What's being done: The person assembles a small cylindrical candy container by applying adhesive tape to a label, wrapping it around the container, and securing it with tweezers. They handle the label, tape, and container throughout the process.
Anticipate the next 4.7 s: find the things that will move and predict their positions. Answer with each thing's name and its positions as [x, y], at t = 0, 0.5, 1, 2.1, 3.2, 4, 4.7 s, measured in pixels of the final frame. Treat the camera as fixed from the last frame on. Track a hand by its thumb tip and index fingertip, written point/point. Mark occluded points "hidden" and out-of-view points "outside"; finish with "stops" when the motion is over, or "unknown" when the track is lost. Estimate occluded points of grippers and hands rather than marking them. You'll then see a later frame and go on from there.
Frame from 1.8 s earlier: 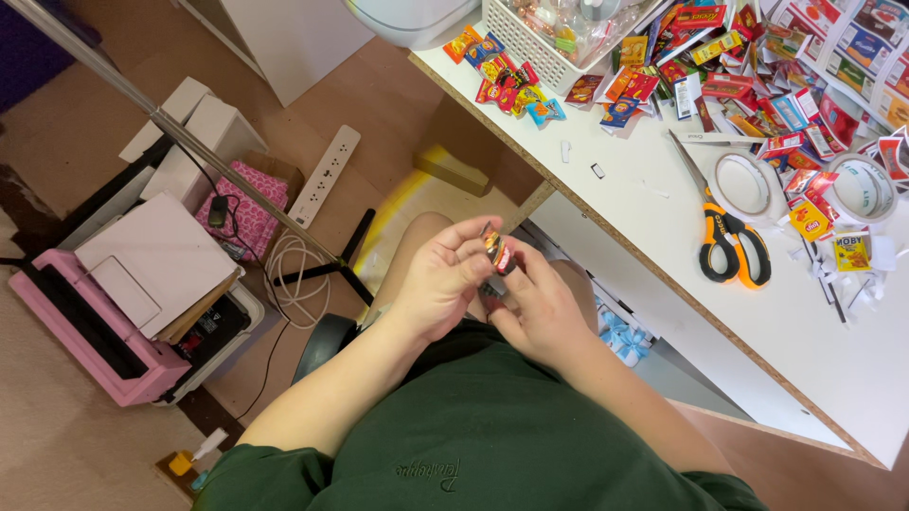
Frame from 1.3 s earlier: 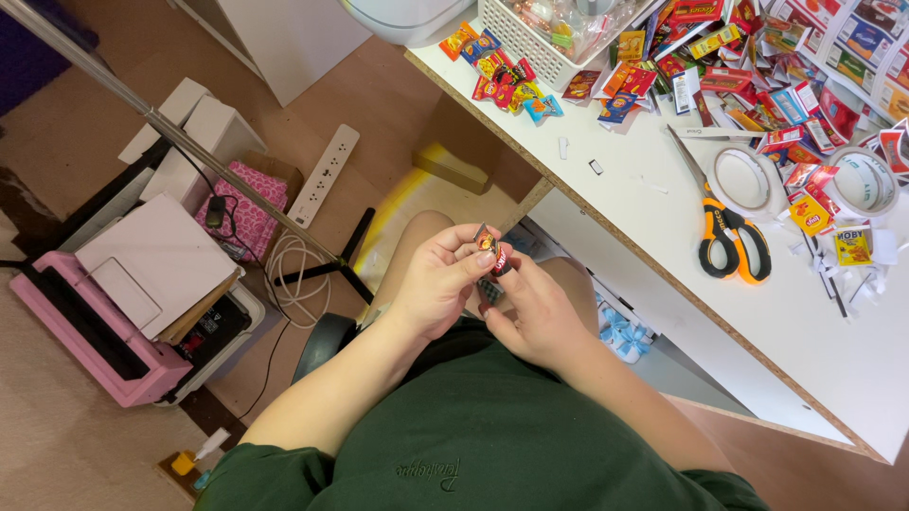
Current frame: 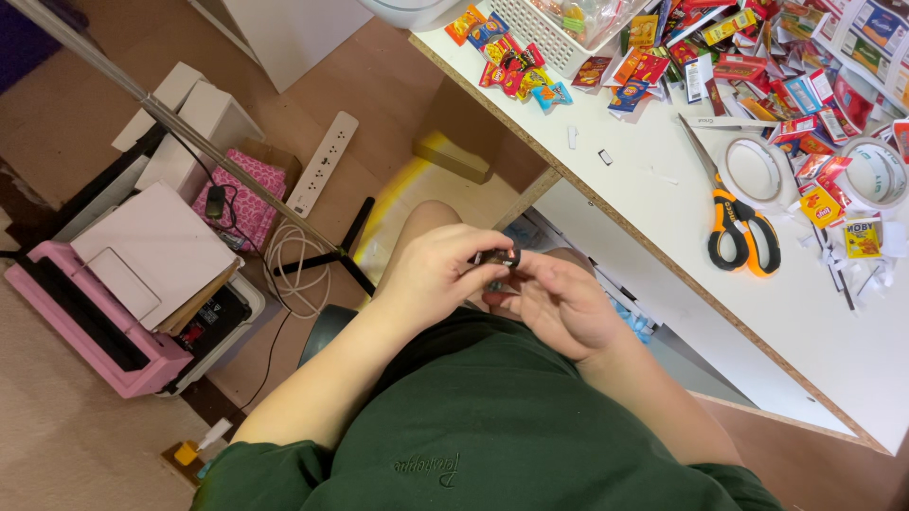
small dark red rolled candy label: [498, 258] [512, 254] [500, 252] [475, 261] [475, 276] [484, 286] [488, 289]
small dark-edged piece of adhesive tape: [605, 156] [605, 156] [605, 156] hidden [508, 268] [515, 267] [518, 268]
left hand: [507, 267]/[507, 244] [506, 266]/[513, 249] [500, 253]/[503, 224] [494, 274]/[493, 263] [504, 257]/[509, 259] [507, 263]/[511, 267] [510, 264]/[513, 267]
right hand: [539, 272]/[489, 257] [508, 266]/[501, 257] [515, 266]/[513, 258] [576, 197]/[579, 199] [514, 257]/[517, 250] [520, 259]/[519, 254] [524, 265]/[520, 258]

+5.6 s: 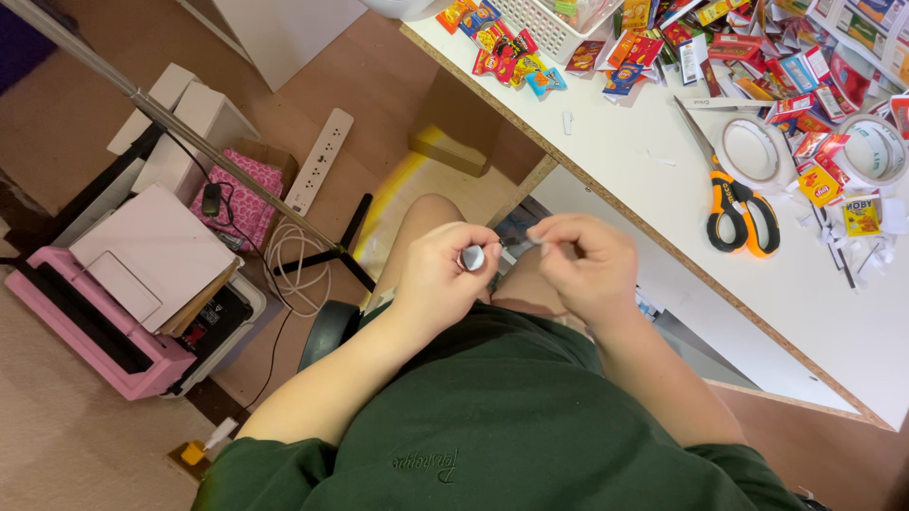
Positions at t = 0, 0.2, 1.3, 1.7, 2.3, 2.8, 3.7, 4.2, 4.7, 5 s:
small dark red rolled candy label: [472, 258] [461, 250] [481, 270] [494, 290] [493, 291] [497, 288] [496, 281] [499, 274] [555, 241] [597, 210]
small dark-edged piece of adhesive tape: [507, 241] [499, 247] [523, 251] hidden hidden hidden hidden hidden hidden hidden
left hand: [498, 246]/[498, 249] [489, 240]/[491, 243] [512, 248]/[515, 248] [510, 291]/[524, 231] [518, 293]/[527, 236] [506, 299]/[507, 265] [498, 293]/[511, 246] [514, 277]/[514, 256] [579, 240]/[570, 234] [619, 213]/[609, 203]
right hand: [546, 240]/[545, 241] [604, 194]/[599, 187] [532, 254]/[534, 250] [516, 303]/[513, 294] [507, 305]/[504, 299] [502, 299]/[515, 295] [499, 289]/[510, 283] [534, 281]/[523, 266] [687, 142]/[679, 123] [717, 118]/[710, 80]

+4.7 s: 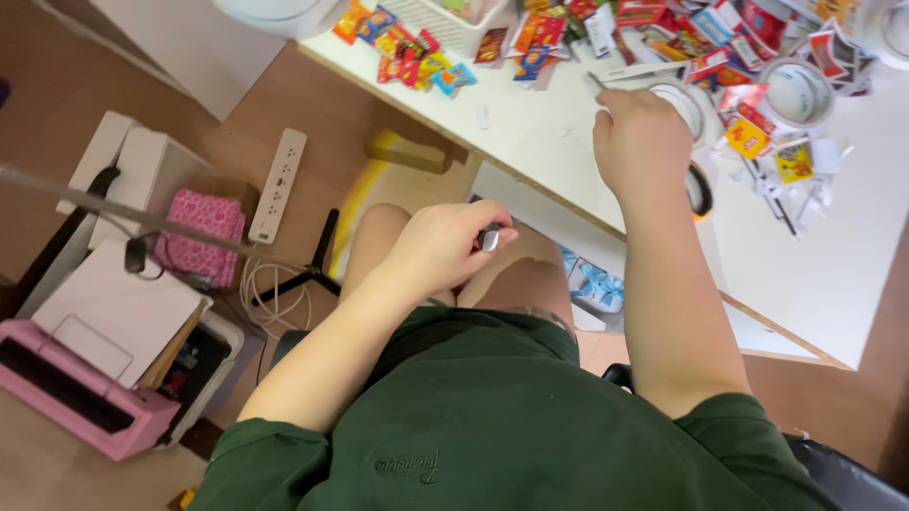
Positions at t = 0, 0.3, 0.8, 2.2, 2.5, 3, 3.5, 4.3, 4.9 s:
small dark red rolled candy label: [487, 240] [525, 202] [536, 179] [501, 166] [469, 177] [414, 241] [392, 269] [403, 279] [405, 270]
long white Cricut tweezers: [643, 70] [643, 70] [643, 70] [641, 109] [598, 160] [576, 269] [498, 337] [463, 359] [508, 336]
left hand: [509, 236]/[502, 231] [546, 202]/[536, 193] [554, 182]/[552, 168] [521, 170]/[520, 155] [490, 179]/[492, 159] [444, 210]/[441, 199] [429, 243]/[426, 225] [433, 268]/[448, 218] [442, 252]/[447, 210]
right hand: [610, 117]/[600, 99] [637, 88]/[626, 50] [633, 69]/[625, 73] [596, 119]/[590, 102] [539, 188]/[572, 143] [495, 281]/[518, 248] [417, 321]/[432, 310] [405, 351]/[402, 322] [434, 317]/[447, 309]

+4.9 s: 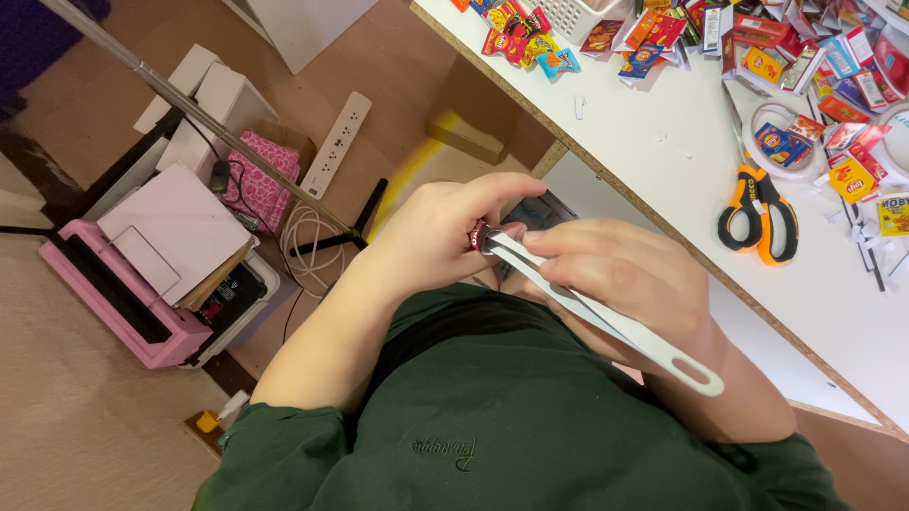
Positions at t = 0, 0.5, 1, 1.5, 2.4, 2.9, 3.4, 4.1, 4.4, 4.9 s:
small dark red rolled candy label: [483, 237] [497, 242] [497, 247] [503, 255] [504, 247] [517, 256] [513, 245] [517, 271] [517, 281] [523, 285]
long white Cricut tweezers: [602, 312] [593, 309] [590, 305] [612, 312] [588, 296] [608, 328] [617, 314] [598, 335] [615, 354] [614, 353]
left hand: [522, 227]/[539, 185] [527, 212]/[549, 177] [535, 226]/[556, 177] [535, 244]/[560, 191] [508, 241]/[548, 185] [550, 241]/[527, 229] [549, 243]/[513, 235] [541, 256]/[522, 254] [550, 269]/[522, 261] [545, 258]/[523, 266]
right hand: [526, 281]/[543, 275] [520, 257]/[525, 259] [525, 267]/[524, 263] [533, 281]/[538, 282] [521, 269]/[525, 254] [535, 296]/[541, 282] [542, 285]/[552, 270] [537, 295]/[547, 272] [543, 318]/[549, 297] [544, 325]/[544, 299]

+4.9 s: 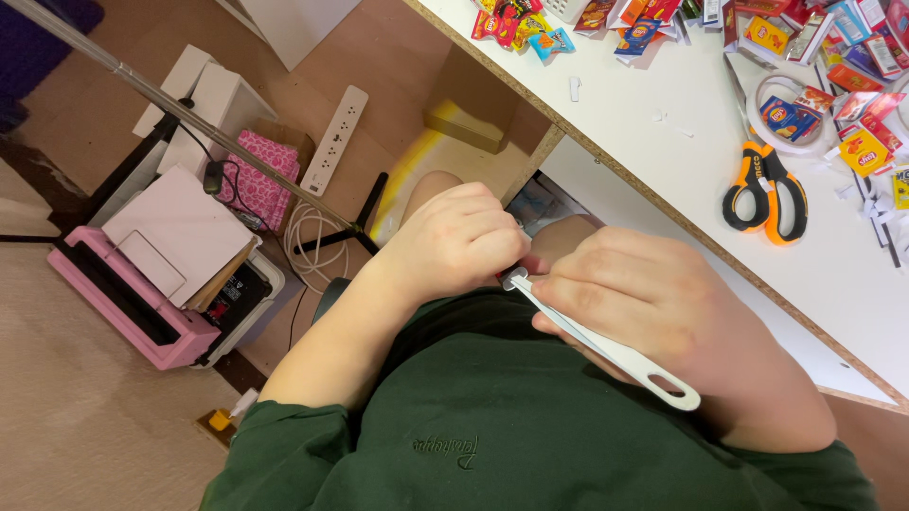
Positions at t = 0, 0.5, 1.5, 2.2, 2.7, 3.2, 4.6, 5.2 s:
small dark red rolled candy label: [514, 277] [503, 249] [493, 231] [511, 235] [515, 243] [510, 241] [518, 251] [515, 254]
long white Cricut tweezers: [604, 345] [675, 328] [669, 258] [634, 337] [628, 337] [614, 347] [663, 328] [633, 354]
left hand: [535, 249]/[515, 258] [542, 254]/[509, 238] [482, 216]/[512, 244] [488, 237]/[532, 216] [492, 249]/[537, 217] [491, 252]/[524, 207] [492, 259]/[531, 223] [487, 261]/[527, 228]
right hand: [532, 319]/[531, 292] [593, 321]/[596, 294] [630, 266]/[639, 236] [575, 301]/[577, 283] [561, 300]/[565, 277] [545, 305]/[555, 277] [575, 293]/[580, 280] [562, 297]/[569, 285]

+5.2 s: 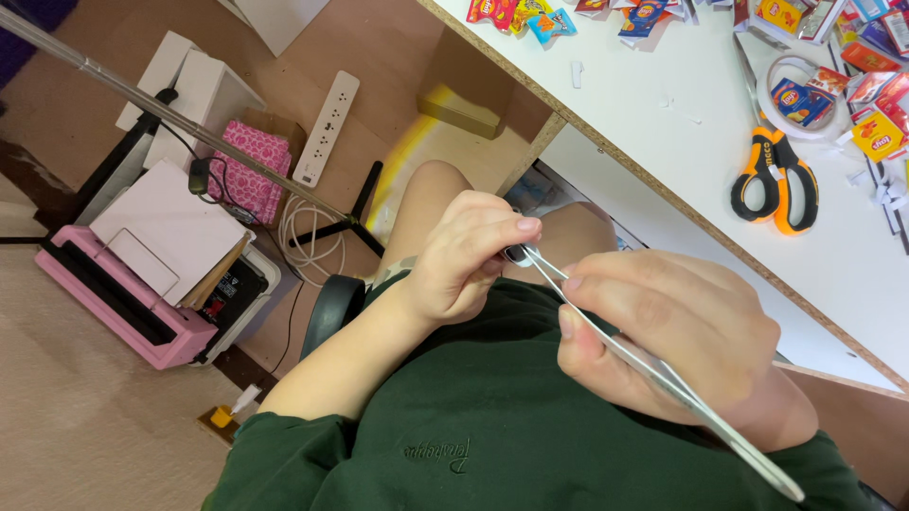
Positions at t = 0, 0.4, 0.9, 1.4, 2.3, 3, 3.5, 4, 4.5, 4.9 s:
long white Cricut tweezers: [650, 366] [653, 361] [597, 384] [601, 382] [575, 374] [639, 363] [658, 356] [694, 338] [678, 329] [699, 327]
left hand: [490, 262]/[532, 227] [497, 267]/[529, 219] [506, 262]/[529, 213] [510, 259]/[535, 224] [503, 266]/[529, 221] [501, 271]/[523, 230] [501, 261]/[523, 225] [499, 253]/[518, 216] [508, 261]/[530, 228] [501, 260]/[523, 227]
right hand: [573, 306]/[580, 292] [558, 310]/[565, 293] [542, 327]/[546, 305] [554, 331]/[553, 309] [539, 341]/[543, 311] [562, 319]/[564, 298] [575, 310]/[571, 294] [604, 298]/[604, 277] [586, 291]/[585, 276] [611, 285]/[600, 274]

